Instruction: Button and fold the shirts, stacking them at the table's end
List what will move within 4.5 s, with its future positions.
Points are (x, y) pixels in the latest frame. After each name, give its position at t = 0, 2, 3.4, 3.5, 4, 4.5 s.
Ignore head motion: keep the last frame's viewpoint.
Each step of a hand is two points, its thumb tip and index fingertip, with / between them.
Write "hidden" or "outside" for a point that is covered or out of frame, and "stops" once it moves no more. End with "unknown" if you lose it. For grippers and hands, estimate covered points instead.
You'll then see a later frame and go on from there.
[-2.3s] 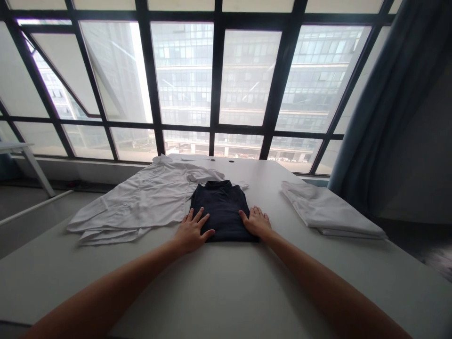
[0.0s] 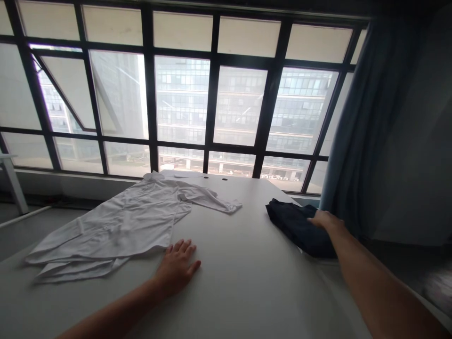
folded navy shirt: (302, 227) (320, 236) stops
white button-up shirt: (126, 221) (167, 196) (207, 251) (206, 251) (202, 254) (215, 272)
left hand: (198, 261)/(197, 248) (142, 169)/(141, 172) (181, 226)/(183, 230) (167, 228)/(170, 228) (139, 228)/(136, 221) (127, 230)/(128, 222)
right hand: (298, 212)/(304, 214) (244, 171)/(245, 171) (255, 212)/(257, 205) (242, 220)/(244, 213) (230, 244)/(236, 232) (249, 256)/(253, 241)

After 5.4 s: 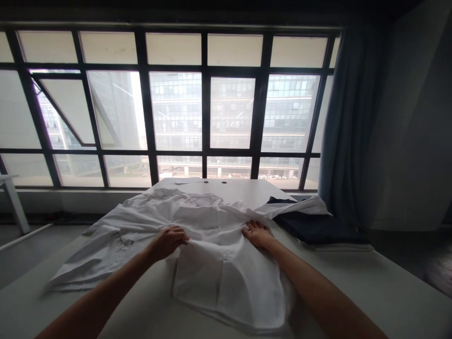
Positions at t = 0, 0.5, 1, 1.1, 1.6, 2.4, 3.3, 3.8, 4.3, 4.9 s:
white button-up shirt: (220, 256) (220, 259) (223, 268) (222, 268) (229, 277) (220, 262) (221, 261) (221, 262) (220, 264) (221, 259)
left hand: (188, 240)/(187, 245) (156, 231)/(154, 243) (202, 261)/(205, 249) (200, 260)/(201, 248) (198, 262)/(199, 247) (196, 247)/(196, 236) (217, 227)/(214, 229) (218, 223)/(212, 228) (219, 223)/(214, 229) (221, 219)/(215, 228)
right hand: (243, 230)/(247, 223) (244, 230)/(247, 221) (241, 227)/(246, 219) (239, 225)/(246, 219) (264, 240)/(262, 231) (244, 231)/(245, 224) (218, 228)/(220, 229) stops

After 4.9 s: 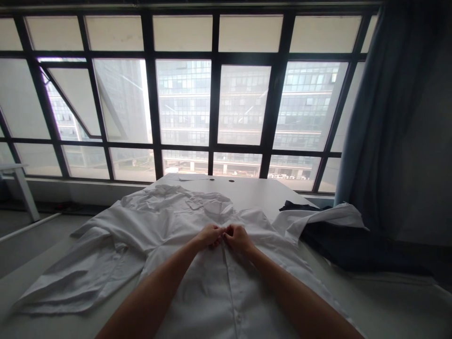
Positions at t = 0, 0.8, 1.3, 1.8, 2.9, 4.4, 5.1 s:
white button-up shirt: (227, 277) (229, 285) (230, 294) (232, 319) (233, 322) (232, 319) (228, 313)
left hand: (229, 228)/(221, 238) (225, 230)/(225, 233) (223, 242)/(223, 242) (225, 271)/(224, 274) (235, 261)/(224, 272) (223, 259)/(222, 253) (232, 284)/(227, 270)
right hand: (223, 234)/(224, 236) (226, 230)/(228, 238) (227, 243)/(228, 242) (231, 271)/(234, 272) (229, 262)/(228, 269) (231, 259)/(230, 261) (236, 253)/(243, 252)

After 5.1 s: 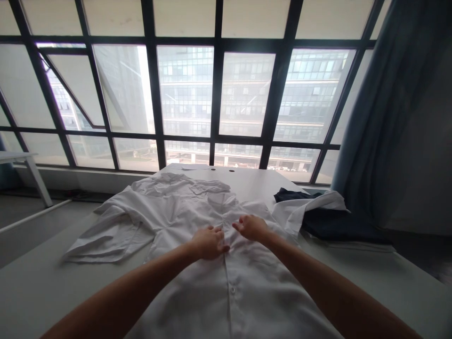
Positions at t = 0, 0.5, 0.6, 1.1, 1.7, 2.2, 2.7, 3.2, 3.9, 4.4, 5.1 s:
white button-up shirt: (226, 267) (224, 242) (224, 240) (224, 242) (224, 244) (225, 246) (225, 247) stops
left hand: (229, 246)/(226, 238) (215, 189)/(213, 196) (215, 190)/(213, 196) (209, 197)/(211, 199) (215, 207)/(216, 204) (210, 201)/(212, 204) (213, 201)/(211, 199) (212, 206)/(211, 205) (213, 208)/(211, 204) (216, 204)/(213, 200) (214, 202)/(211, 194)
right hand: (233, 226)/(239, 226) (231, 203)/(229, 203) (231, 203)/(229, 204) (236, 207)/(231, 201) (236, 198)/(234, 197) (240, 199)/(236, 199) (242, 198)/(240, 196) (245, 199)/(242, 194) (246, 198)/(244, 193) stops

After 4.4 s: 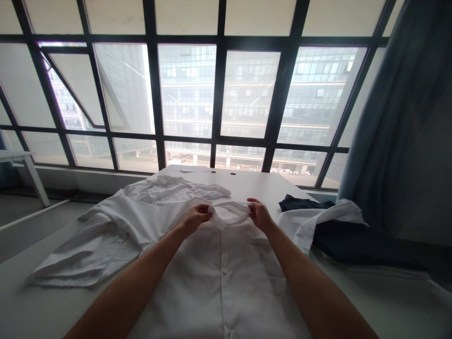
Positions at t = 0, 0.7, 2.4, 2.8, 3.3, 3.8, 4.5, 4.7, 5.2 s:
left hand: (213, 214)/(210, 209) (211, 212)/(209, 202) (211, 202)/(210, 212) (208, 200)/(206, 213) (207, 199)/(208, 206) (234, 220)/(236, 215) (236, 228)/(233, 221) (233, 227)/(232, 226) (231, 229)/(231, 231)

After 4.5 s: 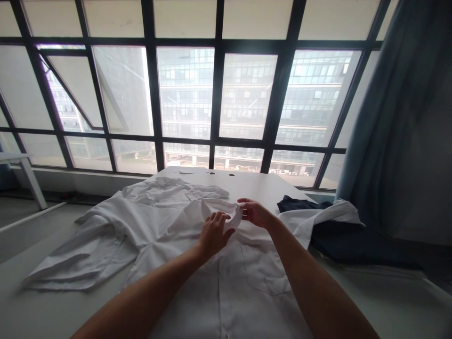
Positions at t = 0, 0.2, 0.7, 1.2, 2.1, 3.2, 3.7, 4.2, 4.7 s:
white button-up shirt: (220, 271) (221, 272) (221, 273) (221, 274) (220, 272) (220, 267) (220, 267) (220, 256) (220, 226)
left hand: (234, 229)/(231, 222) (231, 228)/(230, 227) (229, 230)/(230, 232) (227, 229)/(228, 230) (225, 229)/(225, 226) (207, 207)/(205, 209) (204, 214)/(203, 215) (208, 200)/(209, 196) (209, 180)/(211, 173)
right hand: (240, 207)/(239, 202) (237, 208)/(236, 203) (239, 212)/(238, 209) (228, 216)/(245, 221) (237, 200)/(241, 211) (219, 216)/(222, 218) (239, 214)/(234, 215) (240, 204)/(238, 204) (232, 186)/(230, 182)

